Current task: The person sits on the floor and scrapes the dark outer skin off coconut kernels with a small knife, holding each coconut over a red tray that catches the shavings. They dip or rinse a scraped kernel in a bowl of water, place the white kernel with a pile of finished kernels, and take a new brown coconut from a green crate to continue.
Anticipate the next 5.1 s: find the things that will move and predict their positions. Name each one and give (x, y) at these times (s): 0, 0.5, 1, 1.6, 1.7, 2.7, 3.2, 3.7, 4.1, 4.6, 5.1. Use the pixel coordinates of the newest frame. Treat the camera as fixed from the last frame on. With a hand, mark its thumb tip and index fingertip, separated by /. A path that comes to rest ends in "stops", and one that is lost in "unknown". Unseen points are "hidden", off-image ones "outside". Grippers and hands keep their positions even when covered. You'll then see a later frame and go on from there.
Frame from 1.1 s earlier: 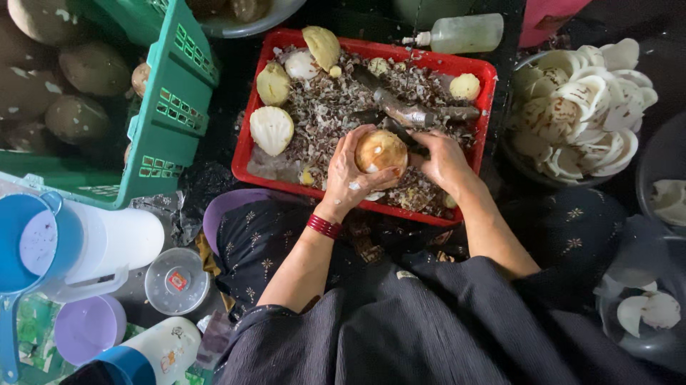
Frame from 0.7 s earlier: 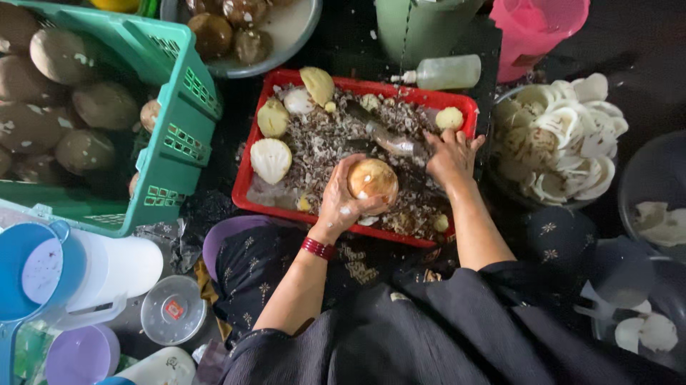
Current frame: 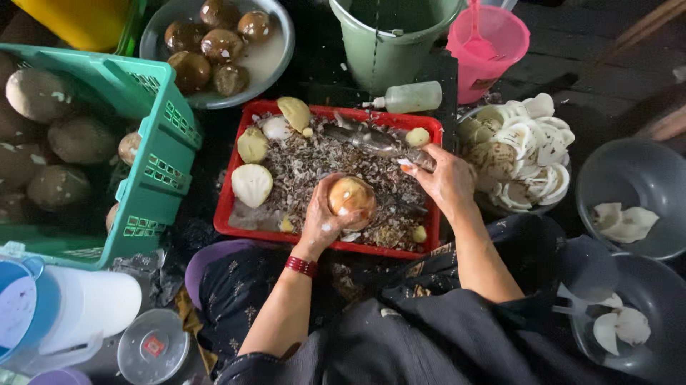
tan coconut kernel: (352, 199) (348, 196) (344, 195) (337, 192) (337, 192) (350, 196) (348, 195) (344, 202) (348, 199) stops
small dark-bladed knife: (405, 156) (394, 141) (402, 159) (407, 156) (400, 150) (367, 207) (360, 191) (395, 212) (364, 199) (390, 211) (370, 211)
left hand: (365, 213)/(341, 174) (364, 212)/(340, 172) (392, 196)/(375, 140) (402, 181)/(399, 149) (380, 187)/(363, 150) (367, 224)/(333, 174) (369, 209)/(329, 173) (368, 221)/(327, 173) (369, 215)/(334, 175) (369, 212)/(330, 175) (365, 223)/(338, 174)
right hand: (409, 166)/(421, 152) (389, 163)/(396, 162) (401, 169)/(409, 163) (400, 168)/(404, 157) (399, 166)/(399, 151) (356, 217)/(372, 181) (356, 195)/(372, 187) (366, 188)/(363, 172) (355, 204)/(371, 174) (369, 171)/(370, 158) (358, 218)/(371, 172)

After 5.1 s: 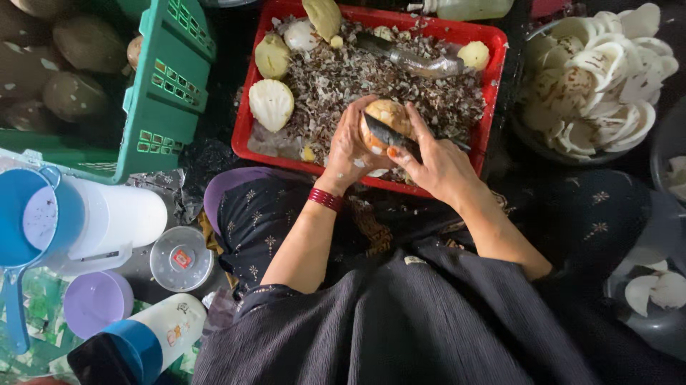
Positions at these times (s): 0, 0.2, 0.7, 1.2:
small dark-bladed knife: (407, 145) (404, 143) (430, 151) (409, 130)
right hand: (392, 153)/(415, 99) (390, 154)/(416, 103) (404, 124)/(406, 102) (392, 141)/(411, 108)

